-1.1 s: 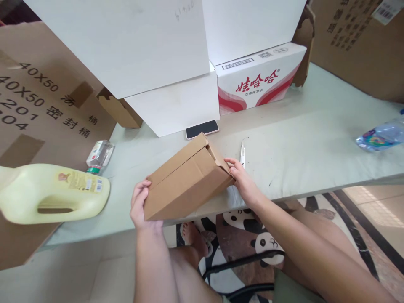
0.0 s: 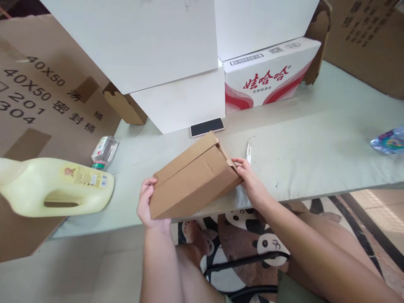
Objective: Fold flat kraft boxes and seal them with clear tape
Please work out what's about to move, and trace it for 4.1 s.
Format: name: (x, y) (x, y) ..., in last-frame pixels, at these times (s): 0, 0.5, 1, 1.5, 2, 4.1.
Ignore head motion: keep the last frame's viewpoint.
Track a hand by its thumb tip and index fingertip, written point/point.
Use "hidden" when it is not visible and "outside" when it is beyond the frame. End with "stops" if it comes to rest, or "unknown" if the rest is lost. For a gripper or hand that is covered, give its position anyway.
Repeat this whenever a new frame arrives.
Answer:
larger kraft cardboard box: (194, 177) (196, 177) (196, 177) (196, 175) (209, 170) (190, 183)
left hand: (152, 186)/(154, 184) (152, 186)/(154, 184) (152, 186)/(155, 184) (153, 184)/(154, 183) (174, 178)/(174, 175) (159, 188)/(183, 179)
right hand: (235, 166)/(230, 162) (236, 166)/(231, 163) (237, 166)/(231, 163) (242, 166)/(235, 155) (238, 177)/(237, 146) (251, 167)/(245, 155)

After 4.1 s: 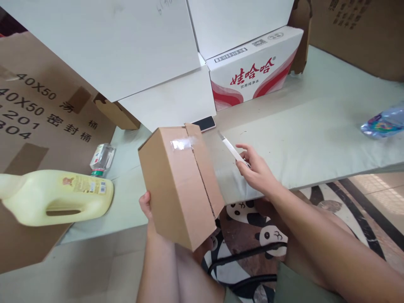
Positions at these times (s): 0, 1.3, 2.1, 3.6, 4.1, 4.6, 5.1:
larger kraft cardboard box: (180, 183) (187, 180) (187, 175) (204, 161) (185, 162) (198, 161) (198, 161)
white utility knife: (233, 150) (228, 156) (223, 170) hidden (218, 152) hidden hidden
left hand: (148, 191)/(173, 180) (163, 186)/(174, 180) (167, 179)/(174, 174) (184, 173)/(180, 165) (140, 180)/(160, 168) (166, 181)/(167, 170) (165, 183)/(164, 170)
right hand: (239, 163)/(233, 151) (235, 166)/(226, 155) (227, 177)/(216, 165) (226, 168)/(218, 152) (224, 167)/(219, 157) (224, 171)/(226, 150) (227, 167)/(227, 150)

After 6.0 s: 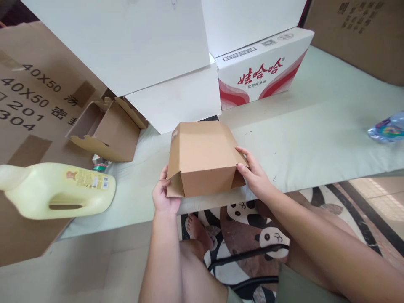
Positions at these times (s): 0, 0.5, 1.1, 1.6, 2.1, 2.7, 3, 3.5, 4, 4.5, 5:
left hand: (170, 180)/(169, 167) (170, 179)/(170, 168) (170, 175)/(170, 167) (169, 174)/(170, 168) (167, 175)/(169, 169) (168, 176)/(171, 169) (168, 175)/(170, 168) (169, 175)/(171, 170) (170, 171)/(170, 162) (178, 174)/(182, 169) unknown
right hand: (235, 163)/(234, 149) (235, 164)/(234, 150) (235, 164)/(234, 149) (235, 164)/(233, 150) (234, 165)/(232, 151) (233, 167)/(232, 152) (232, 169)/(231, 154) (232, 169)/(231, 153) (230, 169)/(231, 152) (230, 168)/(234, 152) (232, 165)/(235, 154)

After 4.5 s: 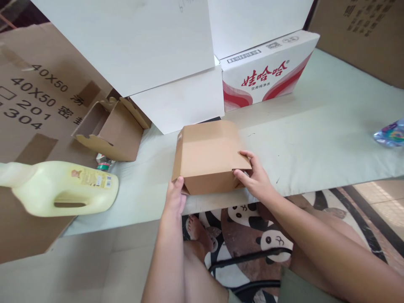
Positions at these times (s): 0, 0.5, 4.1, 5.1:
larger kraft cardboard box: (210, 157) (209, 152) (220, 201) (203, 171)
right hand: (233, 170)/(238, 154) (236, 166)/(238, 156) (244, 167)/(239, 160) (242, 165)/(242, 172)

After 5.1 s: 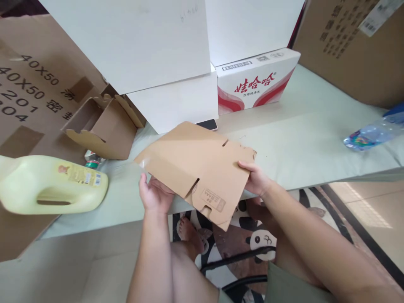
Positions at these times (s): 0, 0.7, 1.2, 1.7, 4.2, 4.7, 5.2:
larger kraft cardboard box: (197, 168) (341, 125) (301, 79) stops
smaller kraft cardboard box: (102, 128) (102, 128) (102, 128) (102, 128) (176, 178) (205, 155) (191, 173)
left hand: (148, 169)/(158, 171) (160, 175)/(151, 191) (169, 172)/(158, 186) (150, 173)/(144, 193) unknown
right hand: (234, 163)/(233, 170) (345, 155)/(359, 161) (334, 107)/(340, 103) (228, 139)/(228, 136) (219, 178)/(208, 175) (225, 180)/(216, 157) (211, 185)/(202, 166)

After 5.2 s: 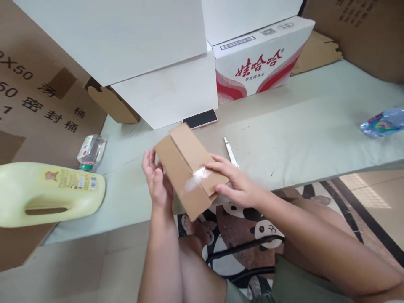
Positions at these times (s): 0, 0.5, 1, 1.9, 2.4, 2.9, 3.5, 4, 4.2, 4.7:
white utility knife: (231, 153) (232, 152) (248, 162) (227, 202) (228, 209) (227, 212) (235, 215) (242, 221) (241, 221) (235, 220)
smaller kraft cardboard box: (191, 170) (184, 176) (182, 178) (183, 176) hidden hidden (183, 177) (185, 179) stops
left hand: (163, 167)/(152, 151) (162, 170)/(160, 157) (162, 171)/(161, 158) (165, 169)/(163, 158) unknown
right hand: (214, 188)/(202, 165) (232, 168)/(231, 163) (232, 174)/(226, 164) (211, 202)/(201, 199) (211, 204)/(200, 202) (205, 212)/(193, 192) (212, 215)/(203, 203) (220, 216)/(207, 211) (219, 215)/(206, 211) (218, 213)/(207, 209)

